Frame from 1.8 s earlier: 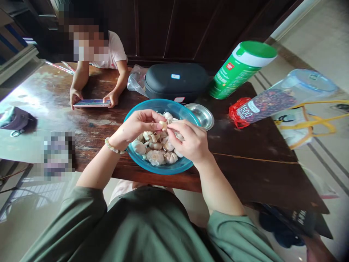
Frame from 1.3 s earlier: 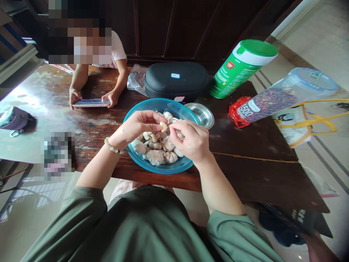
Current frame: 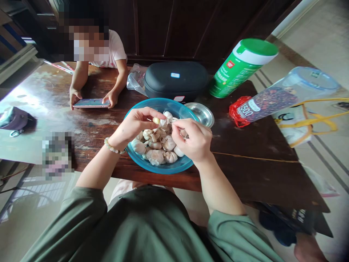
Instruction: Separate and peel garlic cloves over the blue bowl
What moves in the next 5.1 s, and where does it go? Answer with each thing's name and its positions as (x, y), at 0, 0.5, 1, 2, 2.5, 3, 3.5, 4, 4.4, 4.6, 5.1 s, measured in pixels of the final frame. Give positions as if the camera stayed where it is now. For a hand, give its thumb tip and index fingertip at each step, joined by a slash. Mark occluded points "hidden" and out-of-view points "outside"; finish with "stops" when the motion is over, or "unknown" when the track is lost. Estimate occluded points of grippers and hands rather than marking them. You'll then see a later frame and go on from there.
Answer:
small pale garlic clove: (156, 121) (157, 120) (160, 120) (161, 123) (163, 123) (163, 126) (164, 126) (163, 121) stops
left hand: (161, 127)/(163, 118) (163, 127)/(165, 117) (166, 130)/(165, 119) (169, 132)/(166, 123) (171, 131)/(170, 122) (171, 133)/(168, 124) (168, 134)/(169, 126) (168, 126)/(167, 114) (166, 128)/(164, 119) (167, 129)/(164, 120) (167, 126)/(166, 116)
right hand: (176, 125)/(172, 127) (173, 127)/(171, 130) (174, 129)/(166, 127) (170, 128)/(163, 123) (169, 127)/(167, 127) (164, 128)/(166, 127) (168, 128)/(165, 125) (175, 123)/(170, 121) (175, 124)/(169, 121) (175, 124)/(169, 121) (171, 128)/(164, 127)

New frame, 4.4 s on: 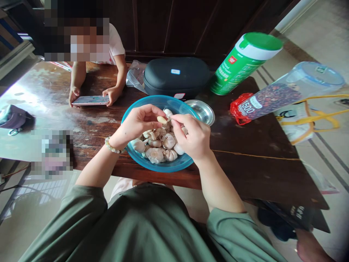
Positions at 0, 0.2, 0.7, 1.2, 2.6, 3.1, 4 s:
small pale garlic clove: (162, 120) (162, 120) (163, 118) (162, 119) (163, 120) (163, 121) (205, 106)
left hand: (166, 126)/(164, 117) (167, 127)/(164, 117) (167, 124)/(166, 113) (167, 124)/(165, 117) (167, 124)/(166, 118) (167, 124)/(165, 117) (161, 112)/(158, 107)
right hand: (175, 121)/(169, 119) (175, 122)/(169, 119) (171, 125)/(164, 125) (174, 123)/(167, 122) (172, 123)/(169, 124) (171, 125)/(166, 120) (204, 108)/(202, 105)

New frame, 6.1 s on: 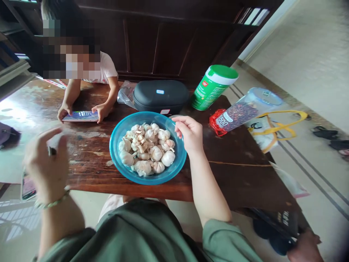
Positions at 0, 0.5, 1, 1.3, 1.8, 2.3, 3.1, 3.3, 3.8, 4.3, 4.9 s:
partly opened garlic bulb: (143, 147) (143, 147) (143, 147) (143, 147) (142, 146) (155, 138) stops
right hand: (177, 123)/(173, 121) (177, 123)/(173, 120) (171, 126)/(167, 125) (170, 127)/(165, 125) (169, 128)/(164, 127) (151, 144)/(150, 133) (156, 141)/(154, 134) (156, 140)/(153, 134) stops

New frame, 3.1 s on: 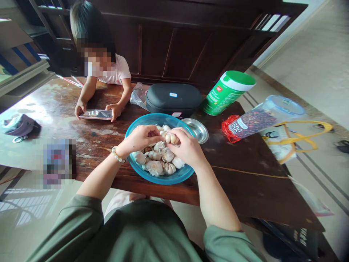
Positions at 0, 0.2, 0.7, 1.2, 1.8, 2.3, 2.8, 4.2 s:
left hand: (165, 139)/(160, 139) (163, 139)/(159, 139) (166, 138)/(164, 136) (162, 133)/(160, 136) (158, 137)/(156, 139) (159, 138)/(161, 135) (163, 137)/(163, 136) (159, 136)/(159, 136)

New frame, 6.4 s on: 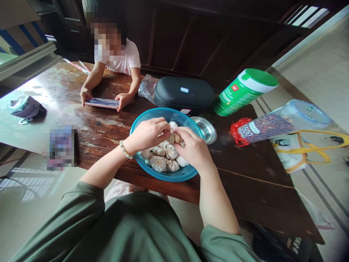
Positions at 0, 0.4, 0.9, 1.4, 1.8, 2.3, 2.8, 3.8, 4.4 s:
left hand: (169, 132)/(166, 133) (166, 130)/(164, 132) (133, 135)/(138, 135) unknown

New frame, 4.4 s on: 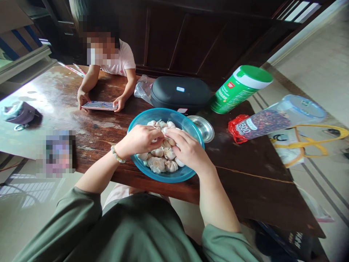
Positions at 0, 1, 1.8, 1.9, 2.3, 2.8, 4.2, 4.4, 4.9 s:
left hand: (162, 140)/(161, 139) (163, 140)/(158, 140) (163, 138)/(164, 136) (166, 141)/(165, 138) (165, 141)/(163, 139) (165, 140)/(163, 139) (160, 132)/(160, 134) (160, 132)/(160, 133) (152, 130)/(159, 133)

